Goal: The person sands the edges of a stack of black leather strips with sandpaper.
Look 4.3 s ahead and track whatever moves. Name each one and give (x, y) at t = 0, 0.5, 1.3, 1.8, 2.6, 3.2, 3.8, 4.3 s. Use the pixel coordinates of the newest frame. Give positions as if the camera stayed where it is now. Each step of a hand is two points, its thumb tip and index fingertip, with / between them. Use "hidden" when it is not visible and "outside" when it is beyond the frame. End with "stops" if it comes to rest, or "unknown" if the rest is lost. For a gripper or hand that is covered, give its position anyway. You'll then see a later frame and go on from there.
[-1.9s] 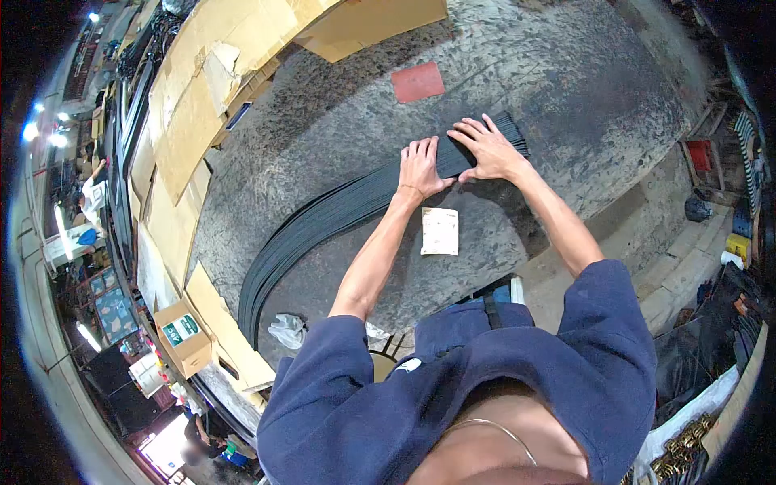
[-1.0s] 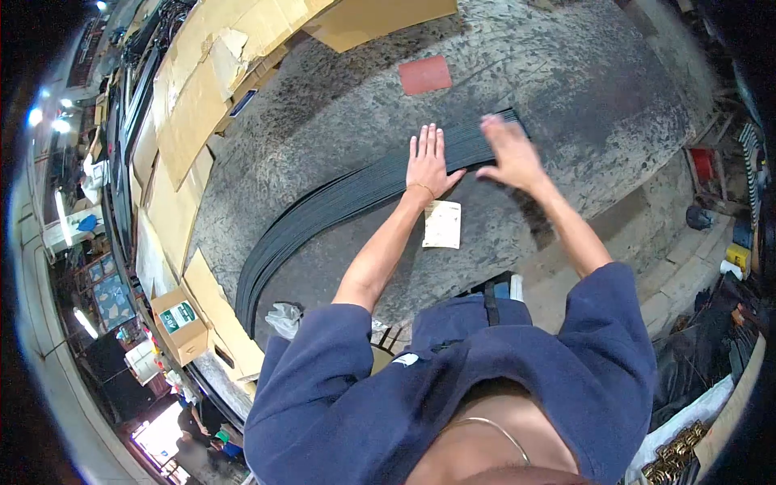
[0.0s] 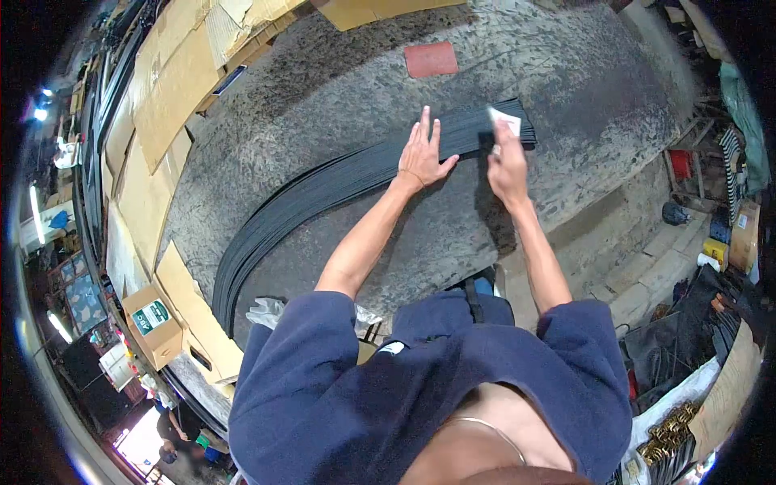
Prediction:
white-backed sandpaper sheet: (504, 125) (485, 129) (481, 123) (453, 124) (526, 104) (496, 108) (456, 120) (505, 109)
right hand: (493, 154)/(497, 122) (466, 142)/(473, 121) (481, 143)/(478, 129) (455, 144)/(452, 131) (518, 119)/(515, 94) (497, 128)/(488, 108) (462, 141)/(448, 123) (496, 124)/(493, 106)

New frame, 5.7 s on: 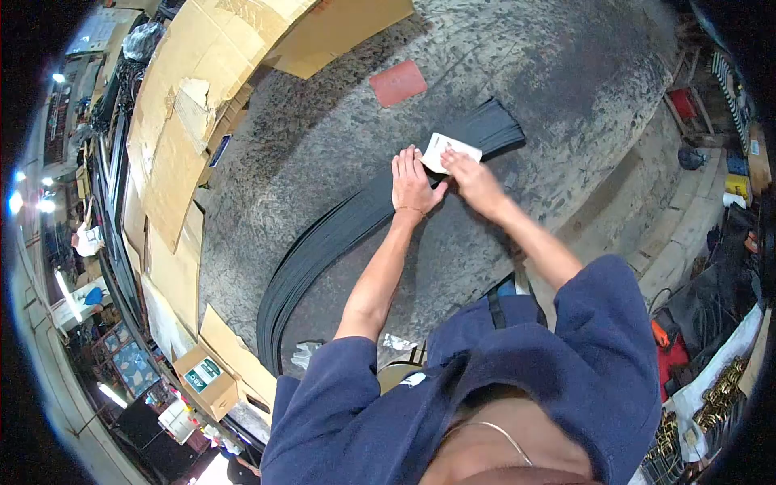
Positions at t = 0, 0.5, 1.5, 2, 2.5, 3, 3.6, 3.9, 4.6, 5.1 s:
white-backed sandpaper sheet: (450, 155) (498, 117) (582, 126) (519, 129) (457, 154) (501, 129) (473, 133) (489, 135) (494, 138) (406, 185)
left hand: (445, 180)/(416, 151) (448, 177)/(417, 149) (448, 177)/(416, 149) (447, 176)/(414, 147) (448, 178)/(415, 148) (448, 179)/(416, 149) (412, 198)/(379, 169) (412, 196)/(378, 167) (412, 198)/(377, 167) (387, 217)/(349, 185)
right hand: (456, 173)/(445, 160) (492, 140)/(485, 124) (574, 146)/(576, 126) (502, 151)/(494, 130) (469, 175)/(453, 163) (495, 147)/(489, 131) (473, 159)/(463, 139) (471, 165)/(461, 147) (489, 160)/(481, 143) (416, 207)/(403, 195)

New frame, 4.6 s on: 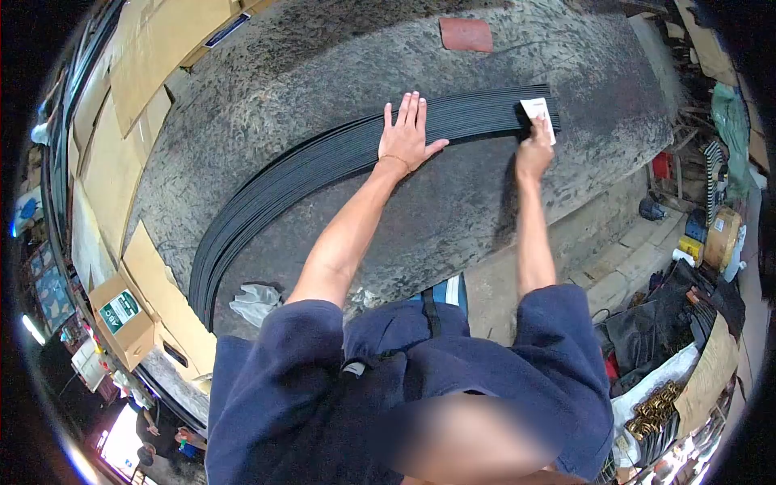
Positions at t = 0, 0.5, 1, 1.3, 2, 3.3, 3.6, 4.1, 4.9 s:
white-backed sandpaper sheet: (538, 120) (444, 128) (475, 122) (436, 135) (424, 132) (441, 116) (443, 121) (443, 121) (440, 115)
left hand: (445, 143)/(420, 99) (412, 153)/(381, 106) stops
right hand: (531, 136)/(529, 118) (449, 152)/(442, 135) (486, 146)/(476, 127) (450, 155)/(438, 145) (446, 146)/(436, 134) (427, 133)/(427, 110) (600, 321)/(604, 246) (606, 479)/(675, 431) (420, 148)/(423, 108)

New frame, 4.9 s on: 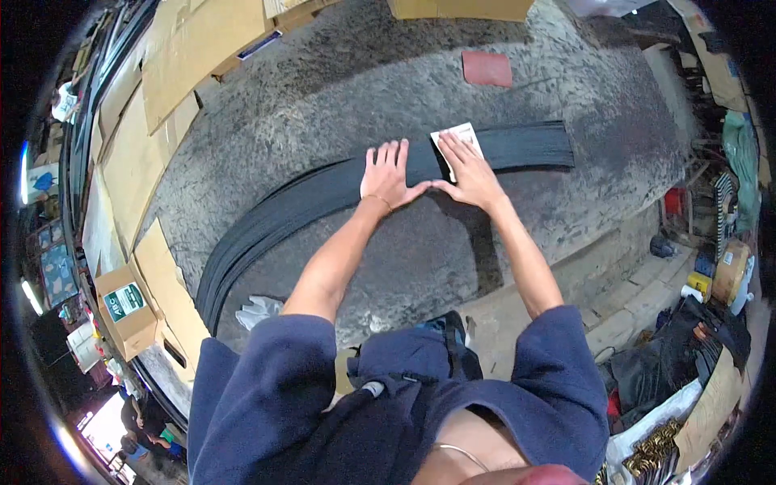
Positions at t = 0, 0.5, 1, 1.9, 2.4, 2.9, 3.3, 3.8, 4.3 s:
white-backed sandpaper sheet: (458, 148) (433, 151) (481, 129) (582, 144) (507, 198) (499, 207) (499, 207) (498, 201) (513, 153)
left hand: (428, 184)/(402, 139) (425, 184)/(401, 141) (428, 184)/(402, 140) (428, 186)/(400, 142) (488, 174)/(490, 131) (494, 174)/(490, 129) (517, 172)/(500, 132) (529, 214)/(500, 185) (530, 171)/(528, 145)
right hand: (437, 179)/(442, 140) (422, 172)/(415, 153) (482, 148)/(472, 135) (579, 150)/(579, 144) (481, 219)/(501, 194) (533, 176)/(524, 127) (528, 172)/(534, 123) (528, 167)/(534, 117) (534, 168)/(534, 120)

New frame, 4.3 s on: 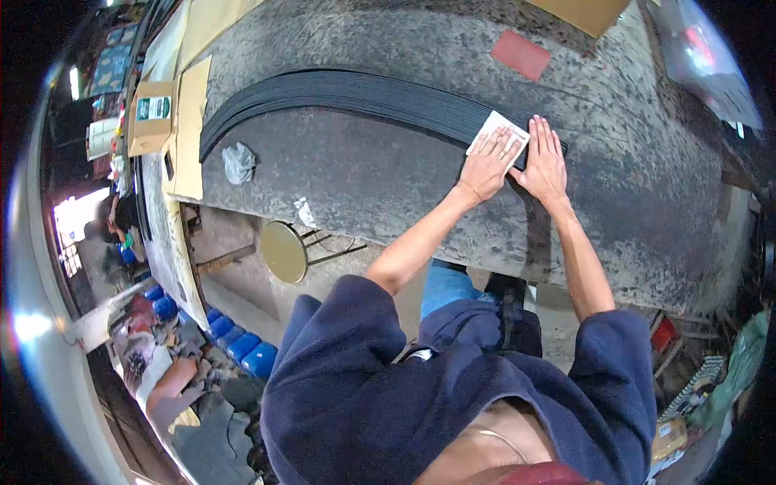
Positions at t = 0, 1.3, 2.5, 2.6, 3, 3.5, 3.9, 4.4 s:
white-backed sandpaper sheet: (498, 141) (400, 105) (484, 105) (459, 100) (426, 91) (430, 83) (459, 92) (457, 112)
left hand: (502, 165)/(514, 139) (414, 108)/(419, 94) (483, 122)/(489, 107) (459, 121)/(466, 104) (429, 112)/(434, 92) (433, 81)/(444, 84) (460, 101)/(460, 93) (467, 133)/(472, 114)

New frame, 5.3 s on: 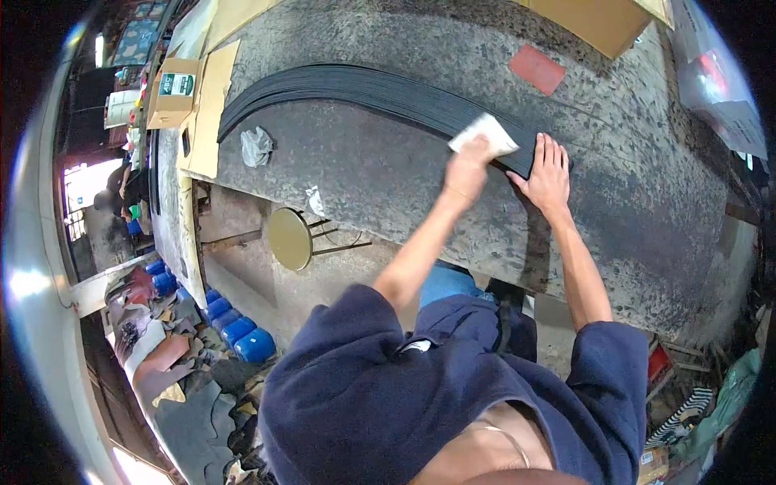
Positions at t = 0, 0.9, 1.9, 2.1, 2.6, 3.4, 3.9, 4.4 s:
white-backed sandpaper sheet: (483, 138) (482, 132) (407, 89) (497, 116) (434, 88) (398, 88) (458, 121) (457, 127)
left hand: (479, 158)/(485, 142) (485, 148)/(487, 133) (421, 97)/(424, 88) (492, 132)/(499, 118) (436, 106)/(442, 92) (421, 104)/(428, 97) (457, 135)/(464, 123) (451, 146)/(460, 132)

